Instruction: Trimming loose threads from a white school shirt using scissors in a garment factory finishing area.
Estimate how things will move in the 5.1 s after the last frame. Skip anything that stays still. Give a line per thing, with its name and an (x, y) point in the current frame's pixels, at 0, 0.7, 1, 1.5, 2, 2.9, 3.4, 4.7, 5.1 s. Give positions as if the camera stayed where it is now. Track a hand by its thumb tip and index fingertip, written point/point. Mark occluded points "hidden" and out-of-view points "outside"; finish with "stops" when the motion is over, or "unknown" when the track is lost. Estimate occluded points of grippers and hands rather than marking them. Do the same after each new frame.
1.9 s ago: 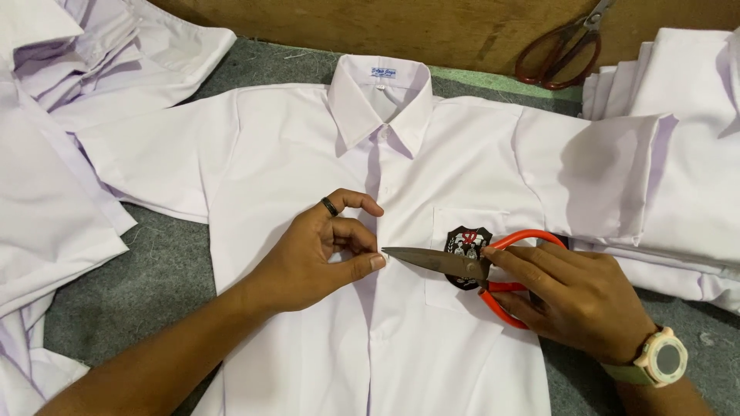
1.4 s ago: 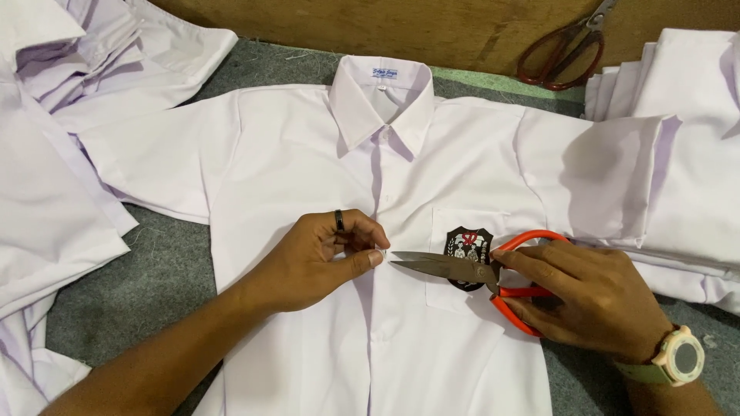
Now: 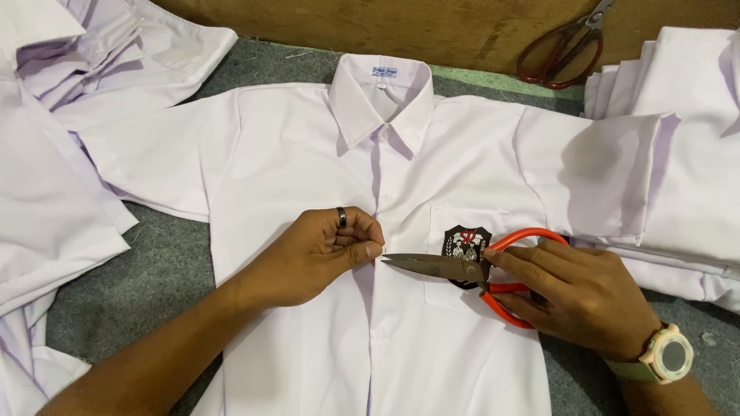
red-handled scissors: (476, 270) (477, 270) (473, 269) (466, 271) (462, 271) (496, 242) (481, 233) stops
left hand: (378, 246)/(380, 249) (381, 258)/(383, 255) (383, 257)/(384, 257) (382, 256)/(383, 259) (385, 257)/(386, 259) (242, 125)/(213, 75) (385, 200)/(381, 178) (389, 202)/(375, 168) (388, 201)/(376, 173)
right hand: (494, 286)/(493, 253) (493, 284)/(491, 251) (487, 284)/(487, 252) (483, 290)/(478, 254) (478, 288)/(476, 252) (514, 259)/(512, 227) (494, 258)/(498, 221) (490, 252)/(500, 224) (491, 250)/(501, 224)

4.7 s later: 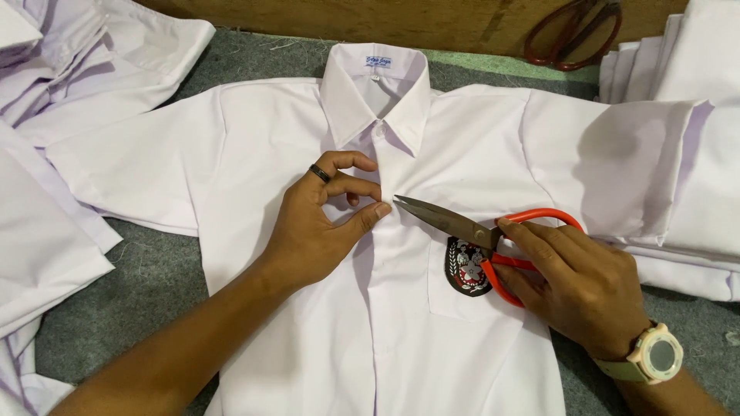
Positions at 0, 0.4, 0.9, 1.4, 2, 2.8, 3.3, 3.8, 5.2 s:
left hand: (387, 208)/(371, 171) (386, 207)/(371, 177) (387, 211)/(376, 179) (385, 207)/(382, 184) (374, 204)/(381, 208) (366, 180)/(369, 190) (383, 193)/(382, 198) (370, 175)/(370, 182) (377, 187)/(361, 175)

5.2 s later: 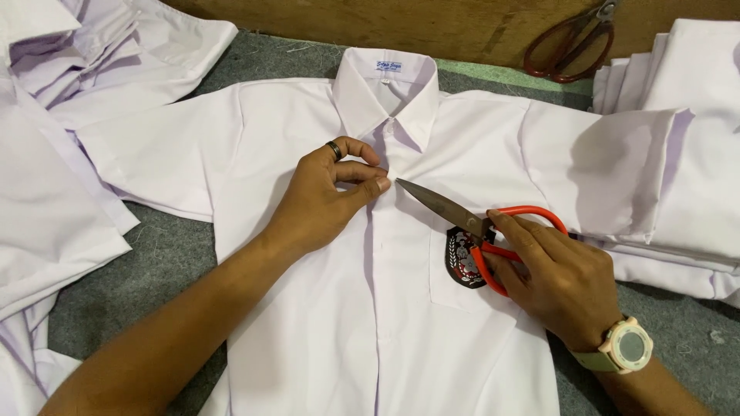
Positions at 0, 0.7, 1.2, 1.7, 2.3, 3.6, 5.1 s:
left hand: (386, 180)/(370, 168) (383, 182)/(373, 168) (386, 185)/(374, 169) (388, 188)/(372, 171) (388, 192)/(381, 181) (390, 197)/(384, 186) (388, 195)/(381, 181)

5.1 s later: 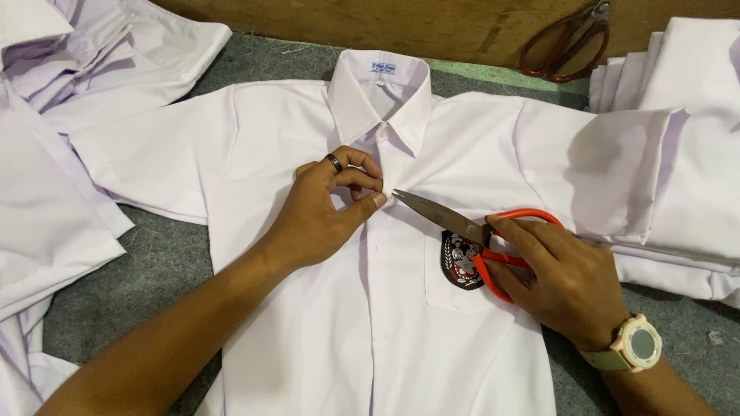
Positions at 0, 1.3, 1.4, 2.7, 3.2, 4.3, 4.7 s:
red-handled scissors: (480, 235) (472, 239) (470, 242) (477, 234) (470, 233) (463, 232) (460, 233)
left hand: (381, 195)/(374, 182) (382, 197)/(378, 196) (379, 190)/(376, 180) (377, 185)/(378, 191) (383, 189)/(383, 195) (387, 192)/(385, 198) (390, 196)/(387, 200)
right hand: (491, 253)/(494, 220) (484, 257)/(489, 226) (484, 261)/(486, 229) (484, 254)/(490, 220) (480, 250)/(485, 219) (474, 249)/(479, 217) (470, 248)/(475, 217)

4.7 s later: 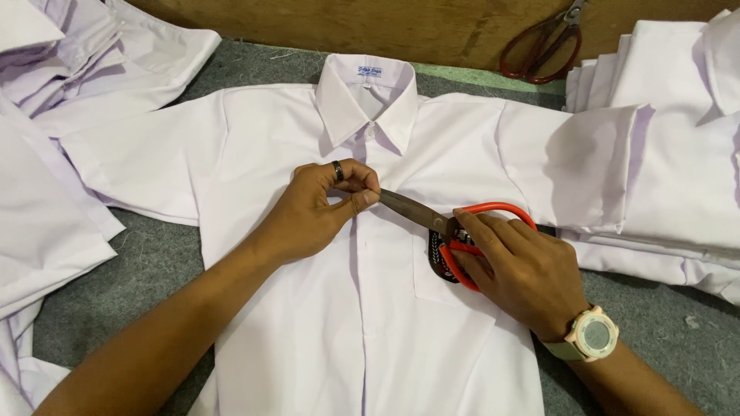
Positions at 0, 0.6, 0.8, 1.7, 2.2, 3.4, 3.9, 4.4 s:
red-handled scissors: (446, 228) (442, 226) (443, 226) (472, 218) (465, 226) (496, 197) (540, 190) (567, 201)
left hand: (379, 193)/(376, 197) (380, 195)/(375, 203) (372, 185)/(369, 191) (360, 187)/(350, 145) (360, 192)/(371, 165) (337, 181)/(370, 158) (347, 198)/(370, 171) (352, 190)/(368, 159)
right hand: (457, 243)/(461, 212) (453, 242)/(456, 211) (458, 240)/(459, 213) (482, 238)/(487, 206) (479, 248)/(477, 210) (498, 223)/(511, 176) (518, 204)/(553, 167) (549, 223)/(581, 192)

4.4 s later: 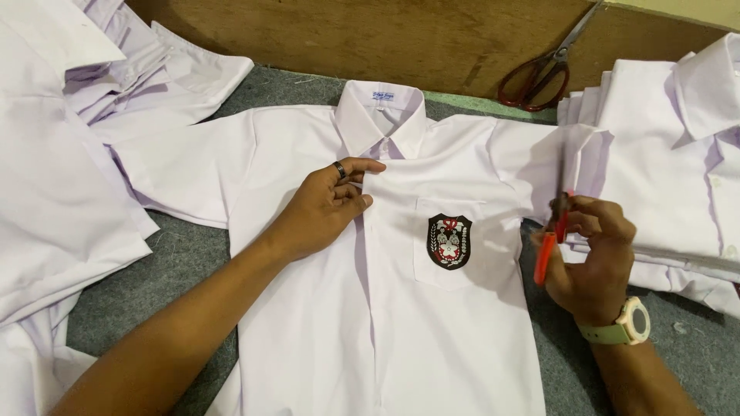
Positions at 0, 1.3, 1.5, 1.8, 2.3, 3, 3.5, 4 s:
red-handled scissors: (561, 208) (627, 332) stops
white school shirt with black pocket badge: (377, 248) (373, 249) (371, 248) (374, 256) (385, 248) (396, 255) (387, 263) (388, 261)
left hand: (368, 198)/(383, 171) (364, 189)/(379, 177) (364, 192)/(380, 170) (364, 209)/(385, 178) (398, 218)/(405, 204) (435, 362)/(443, 346) unknown
right hand: (545, 231)/(573, 202) (642, 375)/(643, 323) (596, 311)/(588, 267) (396, 147)/(389, 108) (382, 113)/(390, 108) (379, 113)/(389, 119) (373, 122)/(380, 122) (376, 116)/(385, 114)

